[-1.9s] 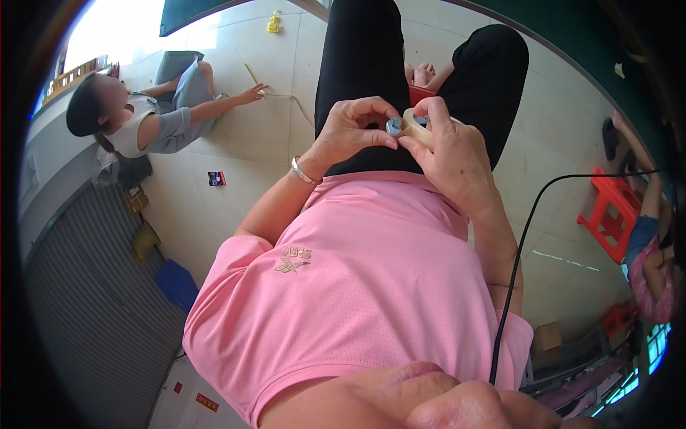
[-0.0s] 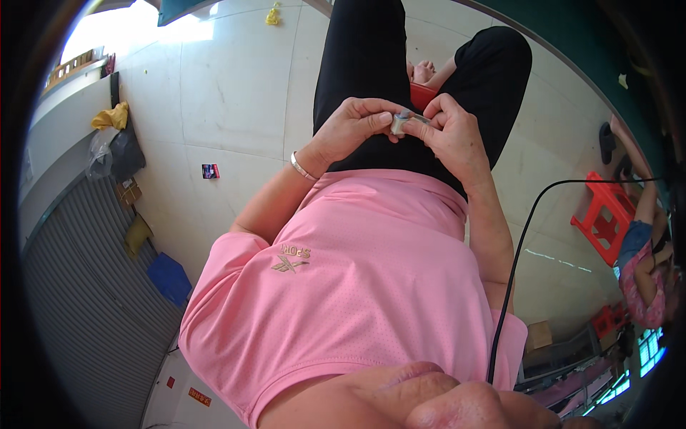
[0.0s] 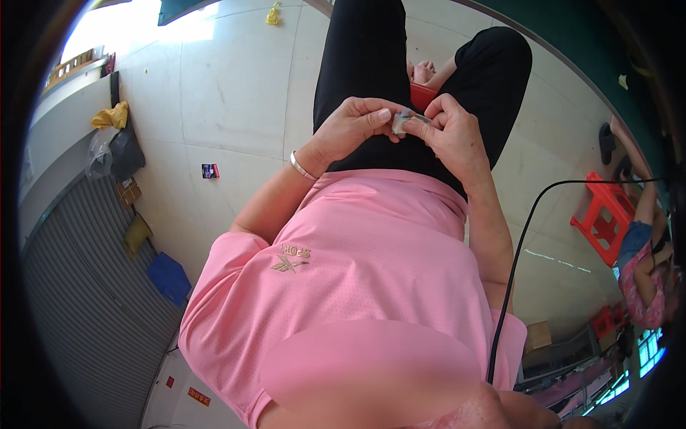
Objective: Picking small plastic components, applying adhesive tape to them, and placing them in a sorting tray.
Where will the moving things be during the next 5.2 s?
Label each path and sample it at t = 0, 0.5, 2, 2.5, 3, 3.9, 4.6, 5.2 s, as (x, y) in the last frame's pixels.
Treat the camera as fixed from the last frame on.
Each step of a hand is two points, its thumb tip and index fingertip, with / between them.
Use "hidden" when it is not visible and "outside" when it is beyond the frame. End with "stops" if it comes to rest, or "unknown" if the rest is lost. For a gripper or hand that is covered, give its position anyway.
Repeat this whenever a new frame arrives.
left hand: (393, 117)/(407, 112) (404, 126)/(408, 111) (404, 119)/(412, 113) (401, 116)/(411, 111) (398, 120)/(408, 118) (399, 120)/(405, 110) (407, 132)/(406, 114) (403, 123)/(407, 106)
right hand: (403, 124)/(429, 122) (408, 122)/(431, 119) (412, 126)/(432, 118) (416, 126)/(431, 116) (406, 126)/(433, 119) (407, 127)/(435, 116) (419, 134)/(434, 118) (409, 125)/(435, 108)

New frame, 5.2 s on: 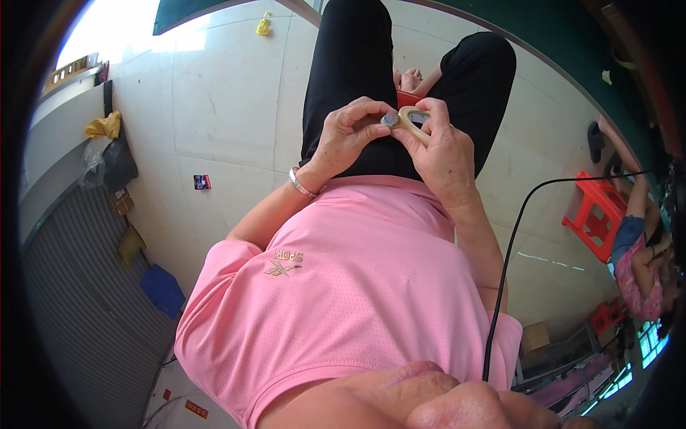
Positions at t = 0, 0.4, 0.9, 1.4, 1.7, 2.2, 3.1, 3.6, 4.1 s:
roll of beige masking tape: (418, 123) (417, 126) (415, 122) (413, 136) (422, 121) (412, 121) (408, 130) (411, 139) (413, 139)
left hand: (390, 129)/(394, 113) (390, 129)/(394, 117) (388, 127)/(393, 113) (390, 138)/(393, 120) (386, 134)/(391, 118) (379, 136)/(392, 121) (380, 137)/(392, 125) (389, 145)/(393, 130) (390, 137)/(395, 122)
right hand: (395, 132)/(421, 114) (400, 132)/(420, 115) (393, 124)/(421, 108) (397, 147)/(413, 124) (396, 136)/(416, 116) (393, 137)/(416, 121) (388, 140)/(418, 129) (396, 140)/(416, 135) (399, 138)/(404, 133)

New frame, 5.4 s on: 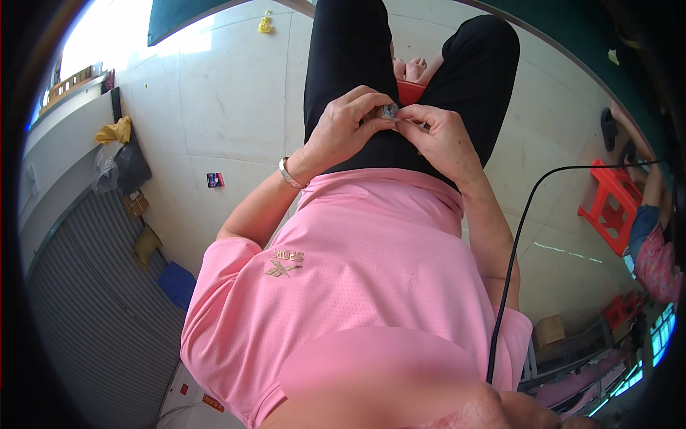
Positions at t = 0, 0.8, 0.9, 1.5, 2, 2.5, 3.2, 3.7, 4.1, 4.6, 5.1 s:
roll of beige masking tape: (416, 123) (418, 122) (418, 122) (419, 121) (427, 119) (430, 119) (426, 113) (421, 115) (418, 114) (430, 114) (437, 114)
small silver-grey component: (388, 112) (395, 145) (392, 132) (382, 118) (395, 126) (399, 122) (406, 129) (406, 134) (405, 132) (394, 114) outside
left hand: (390, 124)/(390, 105) (396, 148)/(405, 134) (394, 142)/(399, 124) (381, 113)/(397, 120) (403, 131)/(411, 129) (399, 138)/(414, 112) (409, 146)/(410, 122) (403, 127)/(411, 127) (398, 126)/(404, 124) (385, 112)/(405, 101) outside
right hand: (400, 124)/(397, 120) (394, 125)/(398, 124) (397, 110)/(396, 117) (414, 127)/(410, 117) (426, 113)/(436, 85) (420, 130)/(446, 77) (410, 125)/(440, 74) (406, 123)/(428, 78) (406, 123)/(423, 79) (420, 114)/(439, 74) (442, 100)/(455, 60)

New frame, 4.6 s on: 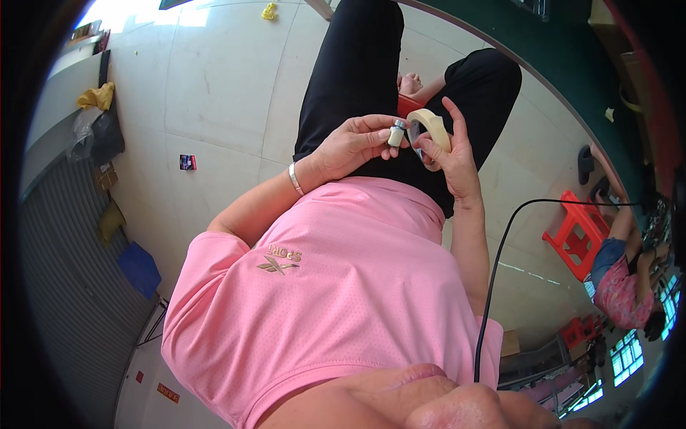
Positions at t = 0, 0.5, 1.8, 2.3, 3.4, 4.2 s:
small silver-grey component: (397, 134) outside outside outside outside outside
left hand: (390, 131)/(409, 124) outside outside outside outside outside
right hand: (421, 138)/(443, 102) (441, 127)/(460, 91) (454, 122)/(462, 93) (454, 121)/(460, 93) (457, 118)/(458, 92) (458, 116)/(460, 90)

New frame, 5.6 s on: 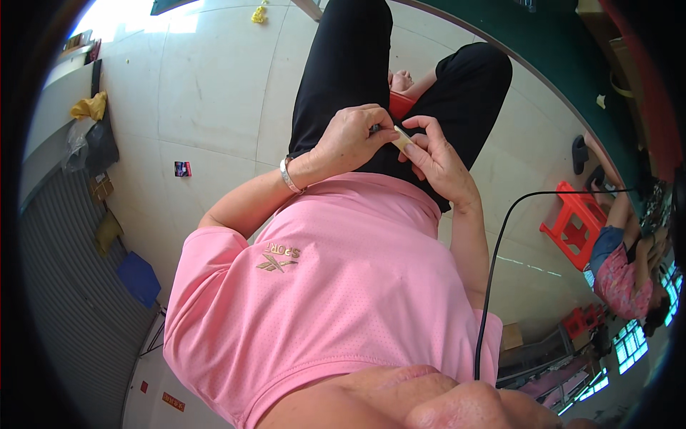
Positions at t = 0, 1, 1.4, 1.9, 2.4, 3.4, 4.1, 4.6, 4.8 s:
small silver-grey component: (375, 130) (354, 130) (344, 130) (369, 123) (383, 127) hidden (384, 130) (386, 128) (383, 125)
left hand: (395, 136)/(388, 132) (387, 132)/(378, 129) (359, 109)/(370, 107) (372, 129)/(383, 109) (379, 133)/(392, 111) unknown
right hand: (401, 149)/(406, 126) (396, 137)/(399, 132) (404, 134)/(408, 136) (395, 132)/(406, 139) (391, 130)/(404, 140) (390, 131)/(403, 137) (390, 132)/(402, 137) (390, 134)/(404, 134) (389, 140)/(402, 129)

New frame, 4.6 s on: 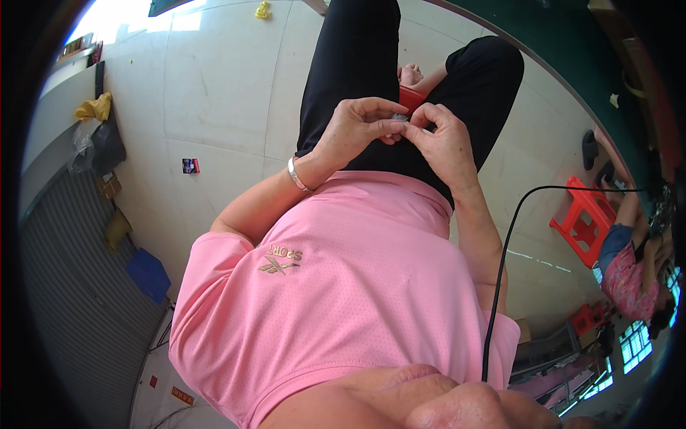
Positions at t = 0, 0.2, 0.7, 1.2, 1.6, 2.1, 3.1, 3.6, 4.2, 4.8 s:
left hand: (400, 123)/(407, 112) (396, 117)/(402, 109) (392, 114)/(400, 109) (388, 120)/(400, 117) (385, 128)/(394, 121) (396, 140)/(395, 116) (398, 124)/(404, 110) (389, 119)/(396, 111) (382, 123)/(394, 115) (381, 125)/(397, 115)
right hand: (403, 128)/(417, 127) (401, 135)/(415, 122) (399, 135)/(414, 118) (394, 133)/(419, 120) (392, 137)/(420, 111) (396, 134)/(428, 97) (398, 119)/(429, 112) (402, 133)/(423, 113) (400, 130)/(426, 118) (390, 130)/(426, 117)

